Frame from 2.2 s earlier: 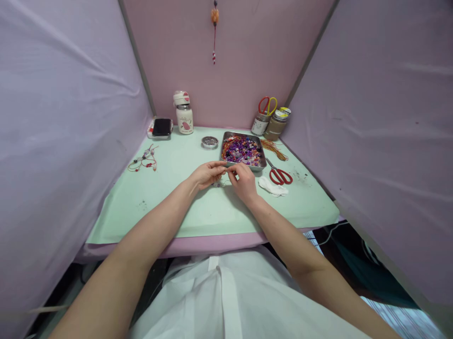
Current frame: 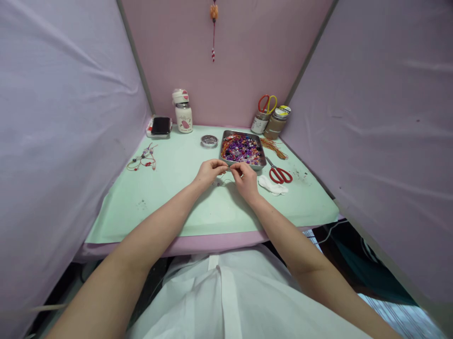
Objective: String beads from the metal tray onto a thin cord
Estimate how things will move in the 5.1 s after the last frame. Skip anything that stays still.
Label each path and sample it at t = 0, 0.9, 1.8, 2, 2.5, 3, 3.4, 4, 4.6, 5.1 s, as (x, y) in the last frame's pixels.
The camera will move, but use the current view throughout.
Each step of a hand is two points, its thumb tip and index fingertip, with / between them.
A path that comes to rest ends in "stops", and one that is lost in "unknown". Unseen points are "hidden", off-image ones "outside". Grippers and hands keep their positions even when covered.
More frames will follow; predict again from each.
left hand: (229, 168)/(227, 167) (226, 168)/(227, 170) (223, 164)/(225, 166) (220, 155)/(219, 157) (215, 148)/(213, 151) (225, 156)/(222, 158) (221, 165)/(218, 163) (224, 176)/(225, 177) (224, 170)/(223, 169) (225, 173)/(228, 169)
right hand: (233, 168)/(230, 171) (233, 168)/(231, 170) (229, 170)/(227, 171) (226, 172)/(224, 173) (224, 179)/(220, 178) (226, 171)/(224, 170) (232, 165)/(230, 167) (229, 161)/(228, 160) (227, 168)/(229, 166) (226, 168)/(231, 167)

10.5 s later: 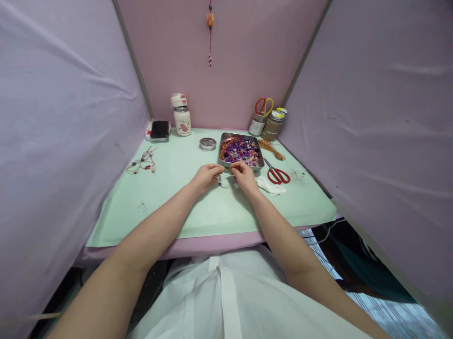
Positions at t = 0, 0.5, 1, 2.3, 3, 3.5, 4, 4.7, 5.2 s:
right hand: (232, 167)/(231, 166) (226, 170)/(225, 171) (227, 169)/(228, 170) (224, 176)/(228, 176) (231, 166)/(233, 167) (230, 166)/(231, 169) (223, 171)/(226, 170) (227, 171)/(224, 167) (228, 167)/(228, 170)

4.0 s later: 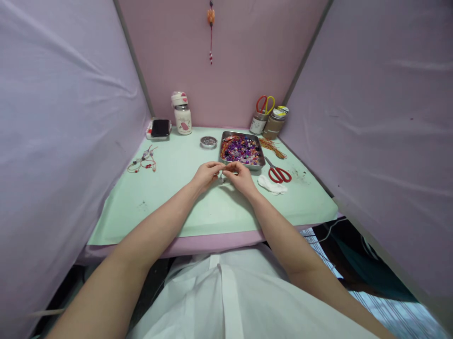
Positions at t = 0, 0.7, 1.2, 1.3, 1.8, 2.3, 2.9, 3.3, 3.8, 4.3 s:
left hand: (227, 165)/(224, 167) (225, 165)/(223, 166) (226, 167)/(226, 169) (226, 168)/(226, 169) (226, 170)/(228, 171) (227, 168)/(227, 170) (228, 171)/(228, 173) (226, 172)/(228, 173) (226, 172)/(228, 173) (229, 174)/(230, 176)
right hand: (224, 170)/(227, 169) (227, 169)/(225, 166) (229, 166)/(229, 168) (229, 166)/(230, 169) (229, 165)/(231, 168) (230, 166)/(235, 164) (228, 168)/(230, 165) (227, 170)/(228, 167) (227, 170)/(229, 169) (231, 167)/(233, 168)

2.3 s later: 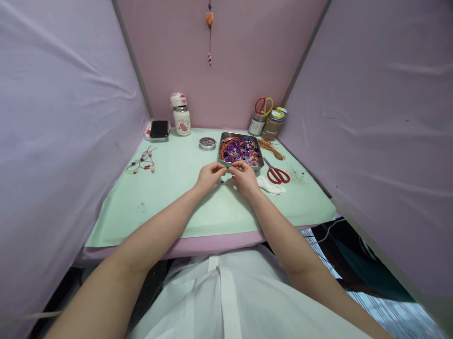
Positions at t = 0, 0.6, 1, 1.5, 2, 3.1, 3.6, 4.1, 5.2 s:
left hand: (226, 169)/(226, 171) (227, 172)/(227, 174) (225, 173)/(227, 174) (225, 173)/(227, 174) (228, 175)/(229, 177) (231, 175)/(228, 176) (227, 168)/(226, 171) (228, 170)/(224, 173) (224, 178)/(225, 179)
right hand: (229, 167)/(234, 165) (227, 169)/(229, 166) (226, 171)/(227, 168) (226, 171)/(228, 170) (230, 168)/(232, 169) (228, 164)/(229, 171) (229, 166)/(234, 170) (228, 167)/(233, 171) (224, 172)/(225, 174)

